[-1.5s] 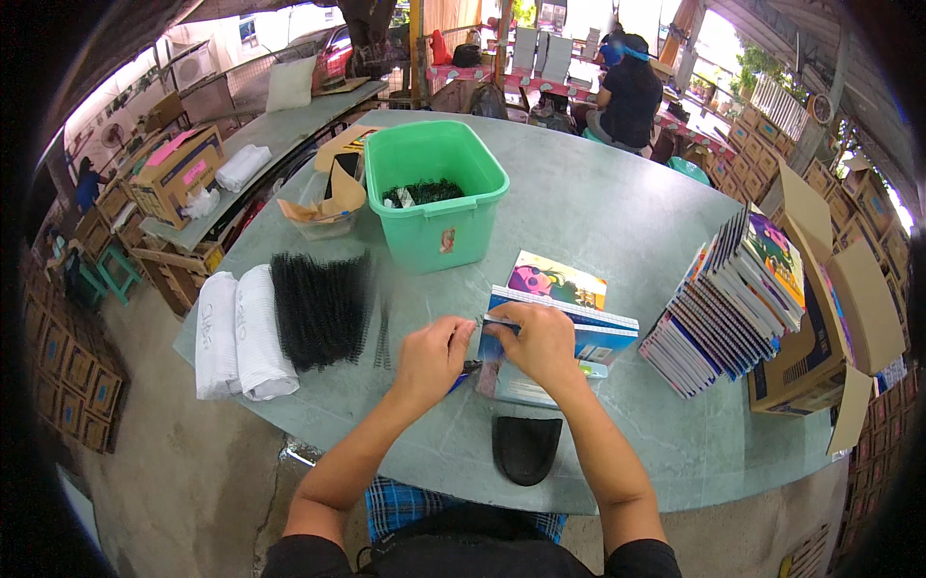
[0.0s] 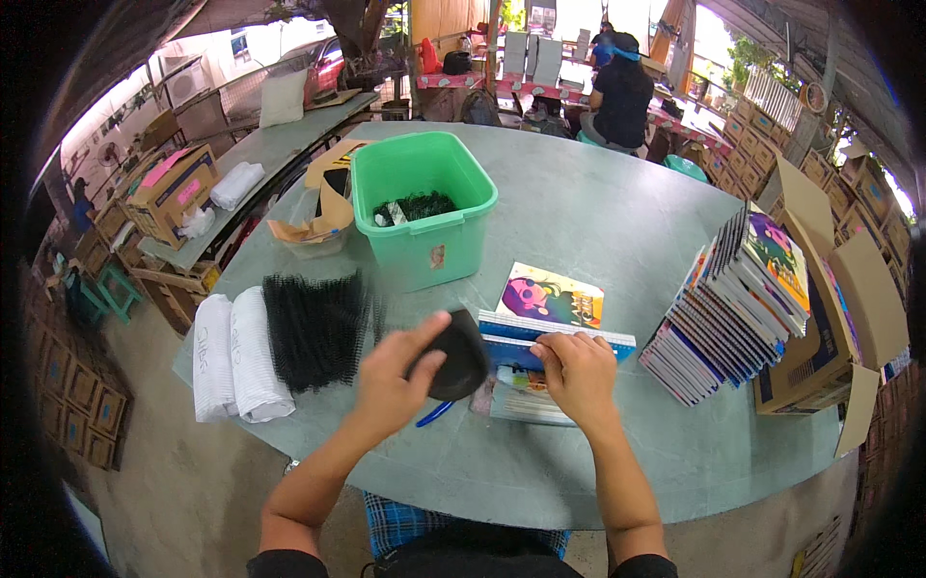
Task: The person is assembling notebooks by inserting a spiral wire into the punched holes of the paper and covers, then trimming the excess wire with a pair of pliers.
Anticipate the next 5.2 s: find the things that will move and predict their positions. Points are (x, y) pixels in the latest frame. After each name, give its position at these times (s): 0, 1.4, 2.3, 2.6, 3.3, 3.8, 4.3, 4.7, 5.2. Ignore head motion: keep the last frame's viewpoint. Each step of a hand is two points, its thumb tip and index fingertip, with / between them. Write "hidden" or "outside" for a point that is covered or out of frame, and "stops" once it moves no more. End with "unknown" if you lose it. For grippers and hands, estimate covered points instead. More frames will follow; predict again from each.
black rubber pad: (454, 357) (494, 333) (559, 405) (573, 352) (539, 457) stops
blue-handled pliers: (438, 412) (438, 412) (438, 412) (438, 412) (438, 412) (438, 412) (454, 392) (437, 365) (451, 354)
blue-backed cartoon notebook: (524, 353) (548, 357) (505, 349) (507, 351) (505, 357) (524, 374) (517, 365) (544, 352) (545, 354)
black spiral wire: (495, 337) (548, 345) (516, 336) (499, 334) (515, 343) (498, 364) (497, 349) (522, 330) (542, 337)
left hand: (427, 355)/(432, 315) (483, 339)/(486, 308) (550, 374)/(567, 348) (558, 348)/(569, 320) (602, 381)/(605, 365) (513, 411)/(525, 398) (443, 404)/(452, 380) (441, 384)/(450, 366) (460, 363)/(458, 350)
right hand: (537, 350)/(545, 350) (580, 360)/(588, 347) (620, 345)/(579, 348) (617, 347)/(584, 348) (587, 374)/(583, 363) (579, 392)/(580, 358) (521, 372)/(518, 346) (478, 331)/(467, 312) (479, 334)/(451, 328)

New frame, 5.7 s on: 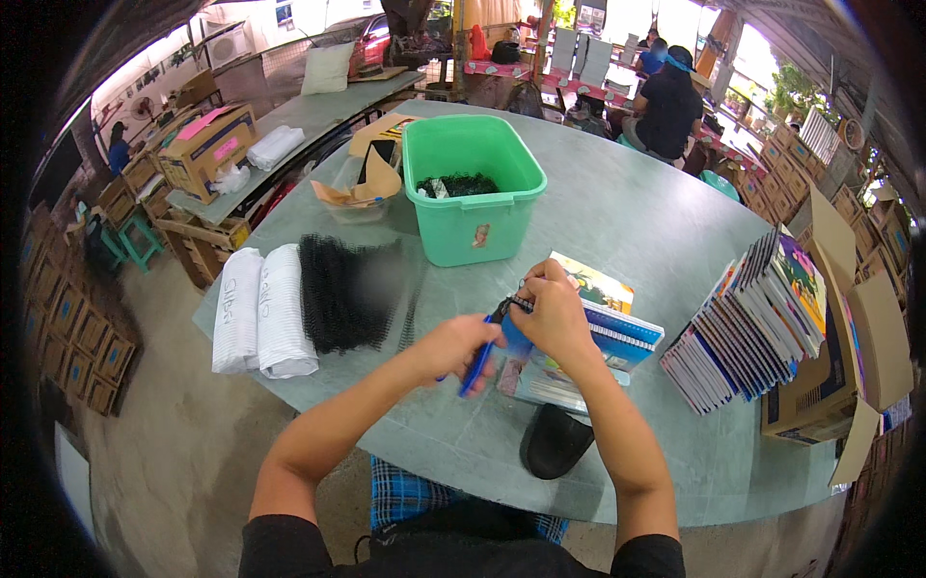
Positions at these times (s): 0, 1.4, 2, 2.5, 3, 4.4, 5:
blue-handled pliers: (482, 347) (475, 366) (476, 364) (463, 364) stops
blue-backed cartoon notebook: (576, 344) (823, 253) (797, 274) (805, 280) stops
blue-backed cartoon notebook: (622, 332) (622, 332) (622, 332) (622, 332) (622, 332) (593, 346) (587, 342)
black spiral wire: hidden hidden hidden hidden (403, 287) (495, 319) (490, 307)
left hand: (496, 334)/(496, 336) (468, 375)/(462, 346) (462, 378)/(456, 348) (425, 329)/(412, 320) (394, 297)/(382, 297) (495, 323)/(494, 316) (498, 327)/(485, 311)
right hand: (514, 311)/(521, 300) (861, 276)/(860, 262) (828, 298)/(826, 282) unknown

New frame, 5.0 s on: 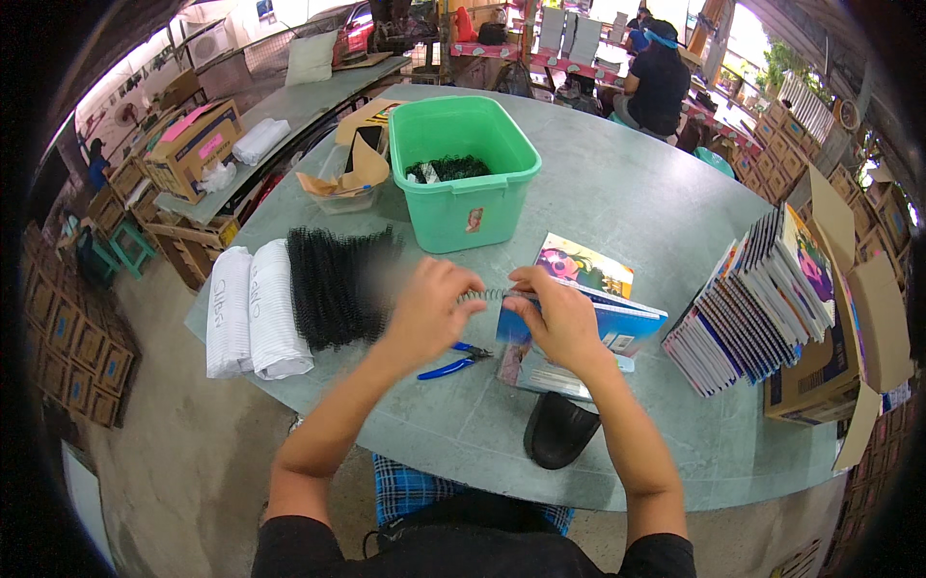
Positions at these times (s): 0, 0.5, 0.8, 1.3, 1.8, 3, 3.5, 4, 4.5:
black rubber pad: (558, 431) (479, 305) (470, 313) (489, 334) (507, 320) (592, 333) (561, 429) (548, 425) (548, 425)
blue-backed cartoon notebook: (586, 327) (563, 322) (533, 318) (540, 321) (551, 327) (607, 336) (537, 329) (527, 322) (522, 316)
black spiral wire: (485, 295) (492, 293) (497, 292) (466, 287) (538, 314) (547, 303) (533, 321) (534, 313) (528, 303)
left hand: (493, 315)/(480, 300) (488, 334)/(475, 299) (450, 316)/(450, 284) (473, 334)/(483, 308) (503, 337)/(517, 311) (585, 338)/(601, 312) (577, 399)/(579, 379) (616, 350)/(620, 330) (617, 359)/(617, 346)
right hand: (511, 305)/(517, 284) (583, 319)/(592, 314) (549, 315)/(555, 312) (557, 326)/(559, 314) (577, 334)/(576, 319) (647, 322)/(607, 323) (605, 339)/(599, 328) (612, 348)/(611, 338) (609, 349)/(613, 332)

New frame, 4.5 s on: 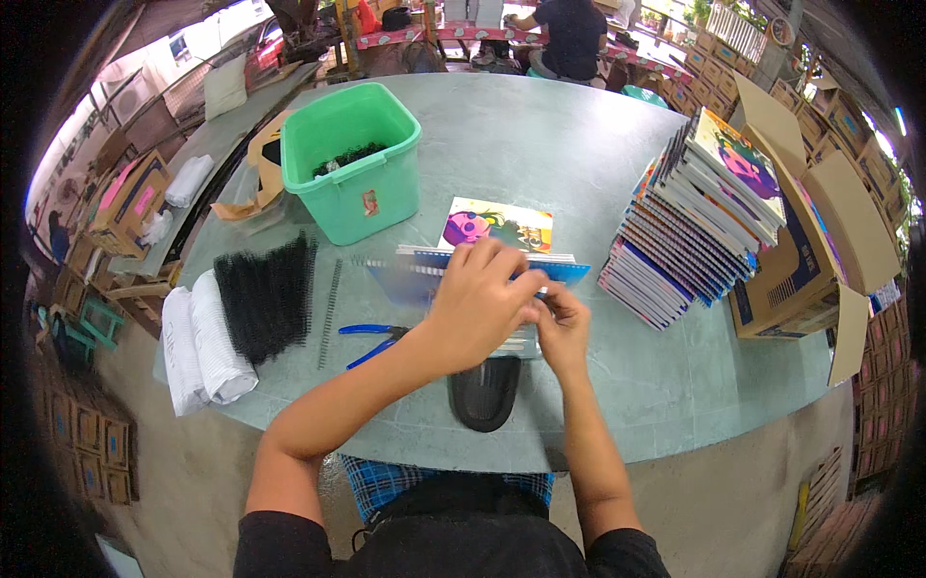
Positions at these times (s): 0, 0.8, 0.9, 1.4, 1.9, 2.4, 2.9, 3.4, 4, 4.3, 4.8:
blue-handled pliers: (376, 340) (356, 292) (355, 298) (364, 290) (358, 315) (375, 341) (387, 348) (385, 364) stops
blue-backed cartoon notebook: (427, 286) (473, 283) (476, 286) (478, 286) (458, 285) (461, 313) (836, 89) (750, 159) (741, 155) stops
blue-backed cartoon notebook: (553, 270) (553, 270) (553, 270) (553, 270) (553, 270) (553, 270) (553, 270) (553, 270) (494, 278) (482, 282) (517, 278)
black spiral wire: (431, 272) (462, 263) (470, 265) (479, 265) (464, 266) (460, 319) (584, 222) (698, 128) hidden hidden hidden
black spiral wire: (328, 314) (328, 314) (328, 314) (328, 314) (328, 314) (328, 314) (328, 314) (328, 314) (313, 284) (293, 295) (339, 316)
left hand: (526, 310)/(520, 295) (376, 304)/(375, 316) (377, 300)/(372, 313) (381, 304)/(373, 295) (370, 316)/(387, 311) (382, 337)/(396, 330) (398, 367)/(382, 338) (367, 349)/(354, 330) (300, 298)/(293, 293) (313, 280)/(310, 250) (392, 283)/(391, 272)
right hand: (527, 301)/(528, 281) (390, 268)/(368, 255) (388, 270)/(368, 261) (393, 267)/(393, 253) (385, 154)/(385, 106) (517, 316)/(513, 297) (807, 82)/(796, 53) (704, 158)/(707, 138) (432, 260)/(437, 241) (412, 271)/(417, 261) (408, 280)/(421, 269)

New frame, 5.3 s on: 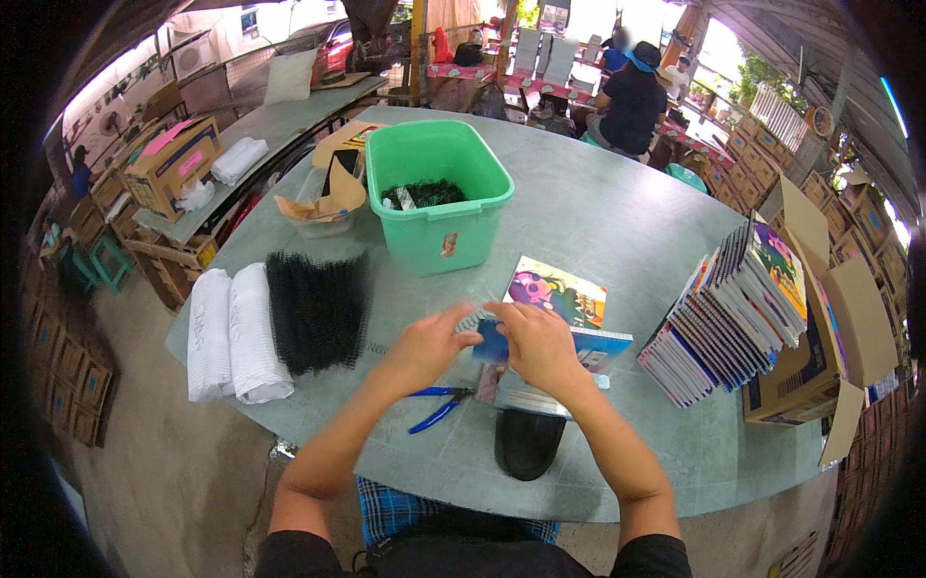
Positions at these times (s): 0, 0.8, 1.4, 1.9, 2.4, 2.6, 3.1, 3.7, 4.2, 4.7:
black rubber pad: (528, 444) (528, 444) (534, 450) (450, 322) (472, 313) (488, 320) (507, 320) (538, 339) (551, 332) (573, 381)
blue-backed cartoon notebook: (564, 347) (553, 339) (553, 340) (529, 345) (534, 350) (531, 347) (552, 351) (559, 354) (577, 358) (522, 327)
black spiral wire: (427, 331) (453, 319) (428, 325) (494, 325) (520, 329) (530, 331) (558, 335) (507, 331) (536, 324) (562, 318)
left hand: (464, 339)/(460, 331) (449, 334)/(446, 313) (528, 434)/(525, 405) (447, 339)/(458, 314) (462, 331)/(470, 300) (469, 331)/(483, 296) (489, 317)/(500, 284) (514, 332)/(517, 303) (540, 341)/(550, 312) (557, 364)/(568, 338)
right hand: (493, 332)/(490, 317) (470, 325)/(482, 317) (474, 324)/(478, 312) (542, 337)/(546, 335) (545, 340)/(547, 336) (544, 338)/(544, 331) (590, 348)/(585, 345) (584, 352)/(583, 345) (616, 351)/(586, 341) (609, 352)/(582, 342)

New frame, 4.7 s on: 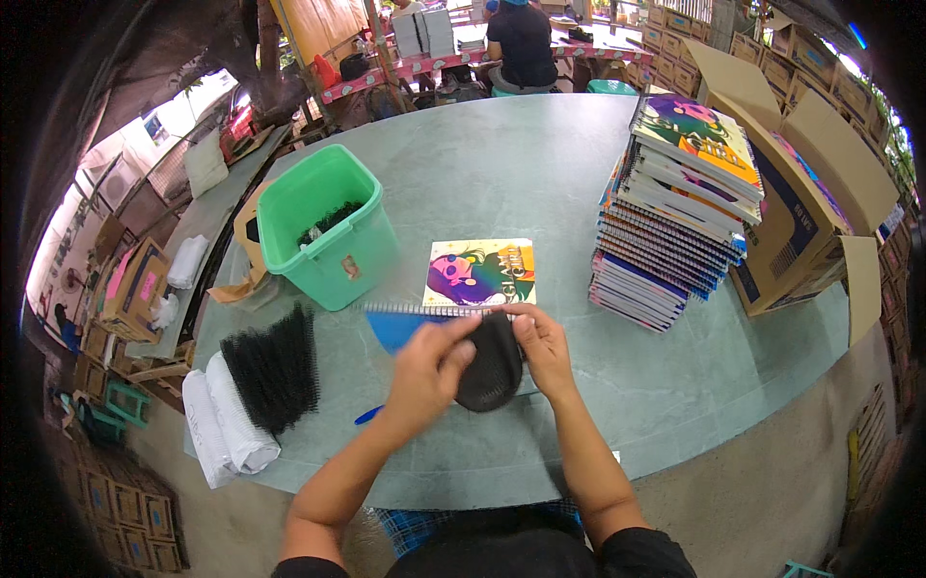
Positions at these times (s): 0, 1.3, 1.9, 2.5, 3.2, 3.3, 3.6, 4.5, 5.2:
black rubber pad: (489, 363) (483, 439) stops
blue-handled pliers: (370, 415) hidden (357, 367) (347, 362) (356, 379) (349, 394) (362, 384) (391, 401) (390, 404)
blue-backed cartoon notebook: (420, 327) (437, 347) (443, 338) (419, 353) (417, 339) (417, 339) (438, 324) (595, 131) (559, 256)
black spiral wire: (430, 309) (431, 337) (429, 312) (413, 331) (405, 320) (405, 320) (424, 304) hidden hidden
left hand: (463, 352)/(465, 321) (432, 421)/(430, 392) (368, 387)/(377, 376) (374, 367)/(377, 366) (374, 378)/(384, 360) (366, 397)/(373, 378) (374, 380)/(379, 371) (401, 414)/(386, 390) (405, 415)/(387, 391)
right hand: (518, 318)/(492, 316) (499, 326)/(498, 289) (384, 321)/(372, 302) (381, 332)/(365, 320) (343, 228)/(330, 179) (467, 293)/(452, 234) (504, 297)/(507, 282) (627, 142)/(633, 124) (586, 205)/(575, 185)

